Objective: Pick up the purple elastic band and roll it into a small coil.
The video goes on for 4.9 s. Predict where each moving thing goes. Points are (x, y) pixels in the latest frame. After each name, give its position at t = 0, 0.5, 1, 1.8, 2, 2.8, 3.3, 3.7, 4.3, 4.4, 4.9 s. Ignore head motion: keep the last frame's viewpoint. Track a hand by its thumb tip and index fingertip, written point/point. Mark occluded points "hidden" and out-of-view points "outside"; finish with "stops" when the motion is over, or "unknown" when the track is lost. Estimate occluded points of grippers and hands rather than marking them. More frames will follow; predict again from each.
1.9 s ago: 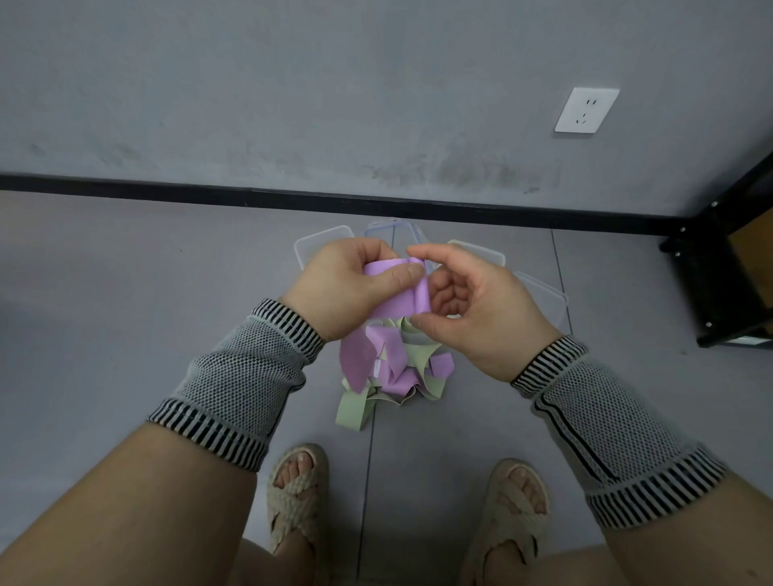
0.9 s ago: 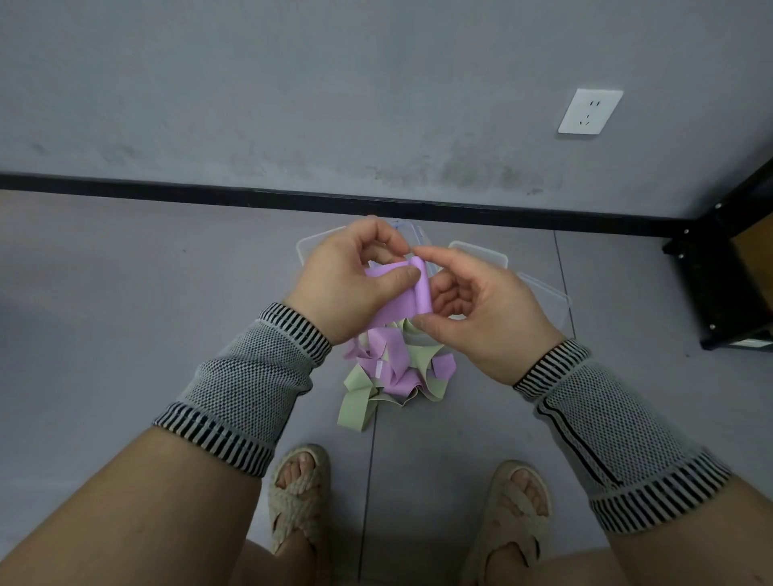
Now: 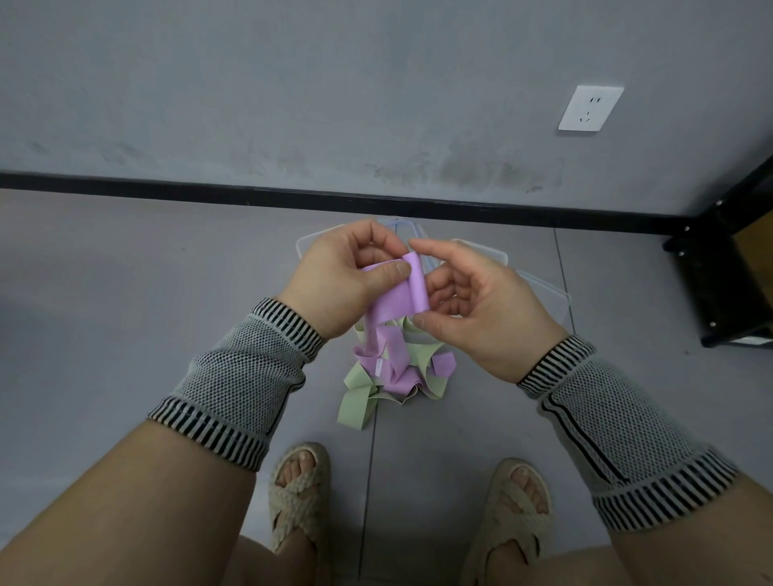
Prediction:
right hand: (411, 319)/(407, 246) (421, 315)/(412, 254) (413, 315)/(402, 247) (406, 324)/(406, 247) (403, 329)/(413, 264) (408, 316)/(408, 236) (407, 324)/(407, 252) (414, 328)/(401, 263) (423, 314)/(415, 252) (421, 317)/(411, 256) (416, 310)/(411, 240)

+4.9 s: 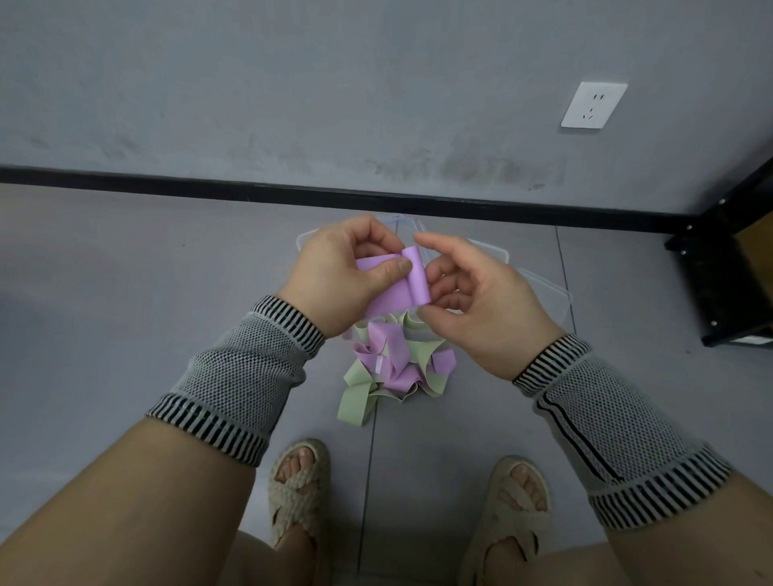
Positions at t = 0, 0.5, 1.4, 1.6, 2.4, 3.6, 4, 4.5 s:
left hand: (408, 261)/(403, 255) (405, 267)/(403, 261) (406, 268)/(402, 256) (395, 267)/(396, 259) (415, 259)/(407, 253) (405, 266)/(411, 256) (384, 257)/(404, 260) (386, 255)/(401, 245)
right hand: (417, 307)/(412, 236) (415, 314)/(406, 251) (408, 322)/(408, 253) (413, 323)/(414, 262) (417, 309)/(404, 239) (411, 313)/(407, 241) (417, 316)/(412, 251) (428, 305)/(426, 242)

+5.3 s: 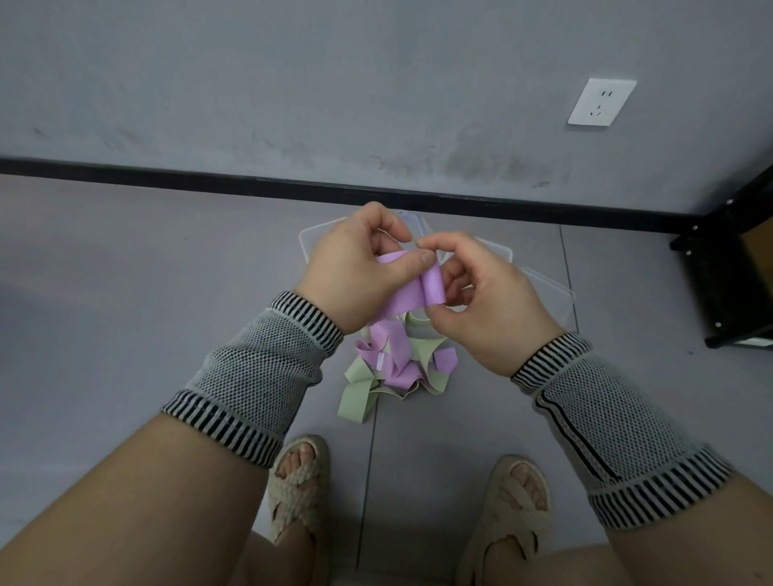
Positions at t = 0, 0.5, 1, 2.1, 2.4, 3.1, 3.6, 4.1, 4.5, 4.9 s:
purple elastic band: (414, 283) (405, 271) (412, 280) (417, 253) (422, 259) (420, 265) (414, 262) (410, 258) (416, 256) (417, 259)
left hand: (434, 254)/(409, 241) (412, 249)/(399, 241) (418, 259)/(411, 251) (374, 221)/(360, 190) (383, 236)/(385, 203) (431, 250)/(413, 210) (424, 244)/(418, 234) (415, 240)/(416, 230) (424, 241)/(419, 229) (425, 241)/(422, 231)
right hand: (429, 305)/(413, 249) (417, 300)/(422, 220) (416, 311)/(413, 238) (435, 287)/(441, 225) (435, 291)/(435, 227) (426, 293)/(415, 226) (418, 295)/(424, 222) (430, 259)/(431, 214) (422, 262)/(435, 224) (418, 265)/(436, 228)

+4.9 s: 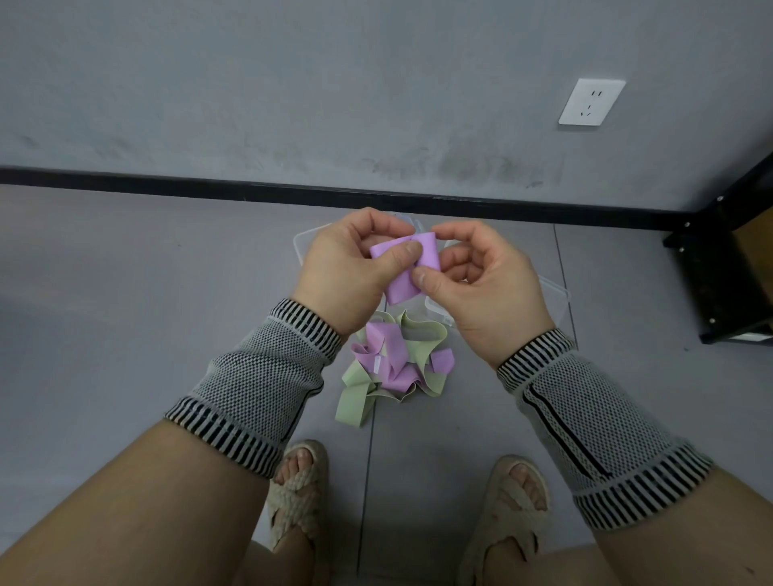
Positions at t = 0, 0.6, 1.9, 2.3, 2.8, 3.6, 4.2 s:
purple elastic band: (408, 263) (408, 261) (423, 264) (421, 263) (423, 270) (426, 265) (432, 269)
left hand: (416, 245)/(412, 235) (419, 248)/(416, 232) (414, 260)/(413, 223) (417, 258)/(410, 224) (409, 259)/(408, 226) (423, 260)/(415, 227) (435, 263)/(427, 235)
right hand: (409, 269)/(426, 232) (411, 266)/(426, 225) (424, 291)/(421, 237) (410, 295)/(423, 226) (418, 301)/(425, 249) (406, 294)/(419, 234) (420, 291)/(418, 238)

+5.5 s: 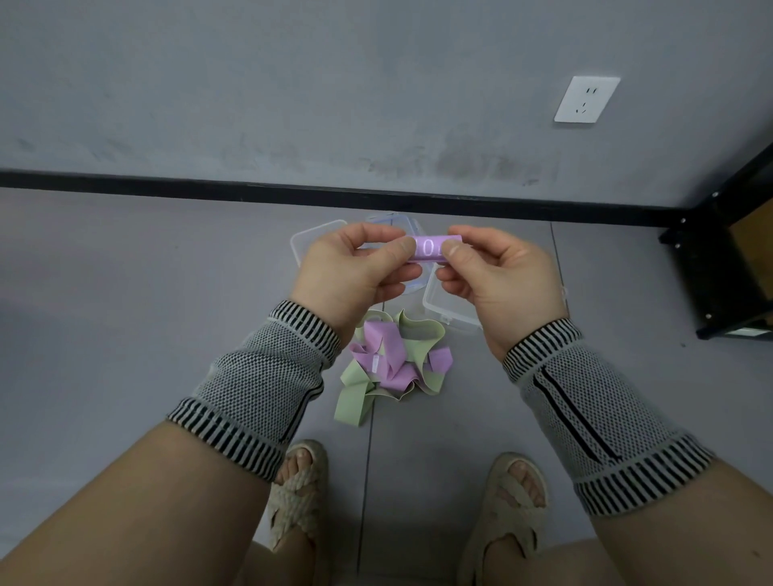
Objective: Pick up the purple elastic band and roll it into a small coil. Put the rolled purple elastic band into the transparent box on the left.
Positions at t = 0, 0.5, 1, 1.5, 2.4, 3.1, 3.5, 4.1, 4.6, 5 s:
purple elastic band: (432, 248) (427, 240) (419, 241) (344, 220) (324, 256) (274, 287) (257, 294) stops
transparent plastic box: (312, 243) (312, 243) (312, 243) (312, 243) (325, 260) (280, 311) stops
left hand: (409, 245)/(406, 239) (401, 235)/(405, 230) (395, 235)/(400, 237) (334, 217)/(330, 212) (305, 279)/(296, 265) (252, 327)/(245, 310) (252, 308)/(233, 290) (251, 309)/(235, 291) stops
right hand: (446, 245)/(446, 230) (442, 240)/(447, 227) (442, 238)/(442, 226) (365, 215)/(370, 213) (335, 258)/(336, 254) (287, 287)/(287, 283) (268, 293)/(269, 292) stops

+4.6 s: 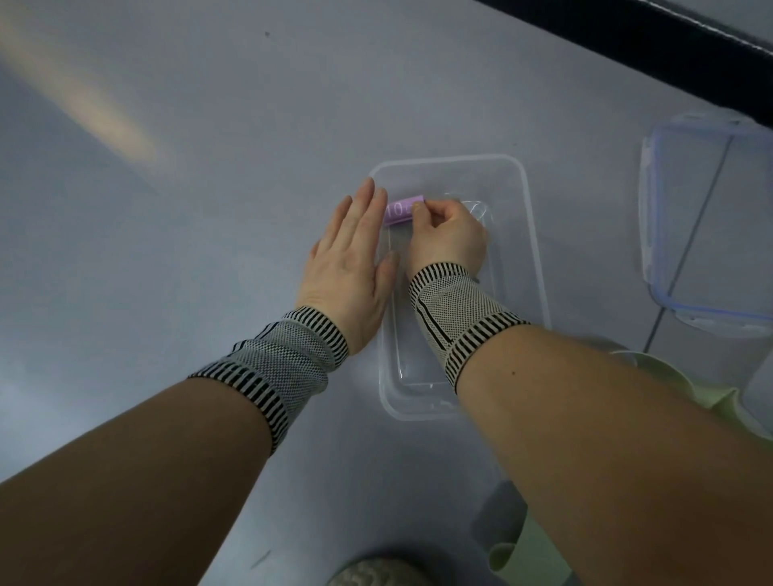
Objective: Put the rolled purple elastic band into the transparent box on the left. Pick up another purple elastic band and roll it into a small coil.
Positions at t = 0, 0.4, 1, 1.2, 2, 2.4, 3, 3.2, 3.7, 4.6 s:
left hand: (390, 252)/(376, 188) (388, 252)/(376, 190) (387, 255)/(375, 190) (388, 255)/(376, 189) (390, 254)/(376, 191) (388, 253)/(376, 192) (389, 252)/(377, 190) (390, 254)/(376, 191) (429, 257)/(394, 179) (649, 512)/(665, 438)
right hand: (415, 197)/(418, 203) (419, 197)/(418, 205) (410, 205)/(422, 204) (409, 208)/(424, 208) (409, 208)/(426, 207) (409, 210)/(425, 212) (405, 212)/(429, 210) (402, 213)/(432, 206) (428, 231)/(453, 187) (671, 546)/(680, 491)

